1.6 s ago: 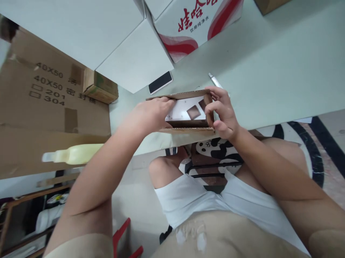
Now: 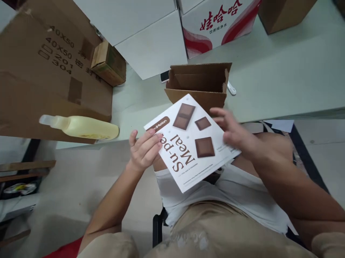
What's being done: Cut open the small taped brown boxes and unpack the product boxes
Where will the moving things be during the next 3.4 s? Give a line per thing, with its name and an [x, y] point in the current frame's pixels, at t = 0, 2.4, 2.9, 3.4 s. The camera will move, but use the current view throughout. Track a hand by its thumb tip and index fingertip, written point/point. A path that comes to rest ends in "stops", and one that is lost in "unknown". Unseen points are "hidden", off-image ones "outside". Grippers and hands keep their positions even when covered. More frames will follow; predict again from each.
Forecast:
white Super Meal chocolate box: [191, 143] hidden [287, 20] outside
left hand: [160, 145]/[157, 144] [229, 144]/[218, 141] [229, 138]/[220, 137] [229, 133]/[225, 137]

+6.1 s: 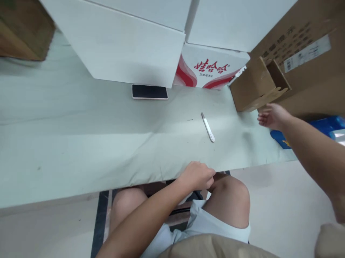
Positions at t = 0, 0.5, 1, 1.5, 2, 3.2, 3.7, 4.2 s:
brown coconut-print cardboard box: [26, 30] [26, 30] [26, 30] [5, 8] [6, 9] [15, 13] [95, 79] [162, 118]
left hand: [209, 178]/[207, 179] [188, 173]/[192, 171] [126, 156]/[121, 162] [122, 154]/[109, 159] [116, 156]/[102, 163] [109, 158]/[101, 166] [73, 159]/[52, 178] [62, 147]/[75, 116]
right hand: [266, 106]/[261, 111] [171, 110]/[169, 102] unknown

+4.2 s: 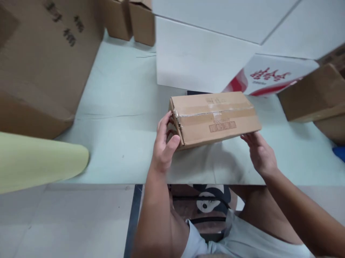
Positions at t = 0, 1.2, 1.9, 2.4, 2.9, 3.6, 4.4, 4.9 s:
brown coconut-print cardboard box: [215, 120] [248, 137] [291, 160] [286, 159] [284, 159] [281, 158] [285, 157] [286, 158]
white utility knife: hidden [264, 132] [301, 151] outside outside outside outside outside
left hand: [176, 136]/[170, 111] [243, 143]/[228, 125] [281, 156]/[254, 140] [279, 155]/[255, 131] [276, 156]/[251, 132] [272, 156]/[251, 133] [280, 156]/[259, 134] [281, 156]/[260, 135]
right hand: [259, 146]/[250, 128] [266, 135]/[267, 133] unknown

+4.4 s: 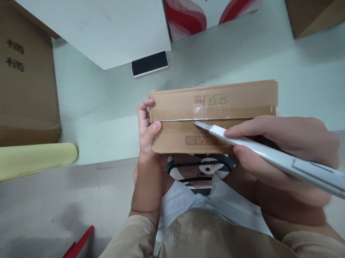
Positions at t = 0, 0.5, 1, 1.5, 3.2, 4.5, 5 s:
white utility knife: [272, 156] [278, 149] hidden hidden [290, 141] [242, 88] [242, 88]
left hand: [161, 126]/[151, 104] [161, 125]/[151, 104] [161, 126]/[153, 104] [161, 127]/[152, 104] [160, 126]/[152, 104] [154, 121]/[148, 109] [152, 127]/[152, 120]
right hand: [232, 143]/[225, 139] [244, 141]/[237, 139] unknown

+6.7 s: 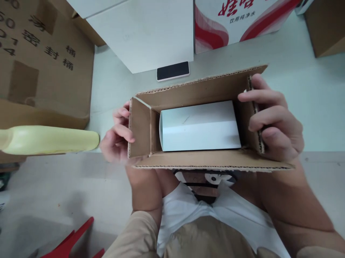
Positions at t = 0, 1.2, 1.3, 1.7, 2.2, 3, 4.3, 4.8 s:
brown coconut-print cardboard box: [202, 123] [211, 124] [209, 124] [208, 120] [214, 113] [208, 112] [208, 116] [205, 104]
light blue product box: [199, 127] [193, 123] [193, 122] [196, 121] [203, 116] [210, 117] [181, 91] [153, 135]
left hand: [111, 133]/[132, 144] [158, 139]/[155, 135] [159, 138]/[156, 134] [166, 135]/[160, 132] [172, 138]/[179, 124] [199, 160]/[195, 119] [189, 83]/[152, 58] unknown
right hand: [259, 130]/[235, 133] [280, 142]/[248, 142] [270, 142]/[246, 140] [254, 140]/[244, 140] [289, 132]/[255, 132] [274, 135]/[248, 132] [253, 135]/[230, 123] [251, 126]/[236, 116]

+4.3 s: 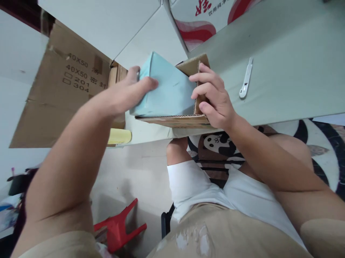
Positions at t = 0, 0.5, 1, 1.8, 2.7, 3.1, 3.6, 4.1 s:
brown coconut-print cardboard box: [181, 100] [176, 92] [165, 82] [160, 89] stops
light blue product box: [164, 87] [148, 121] [132, 154] [162, 173] [196, 179] [200, 161] outside outside
right hand: [197, 105]/[188, 101] [197, 99]/[191, 95] [182, 88]/[177, 84] [179, 122]/[175, 108] [208, 214]/[206, 163] [218, 193]/[222, 150] outside outside

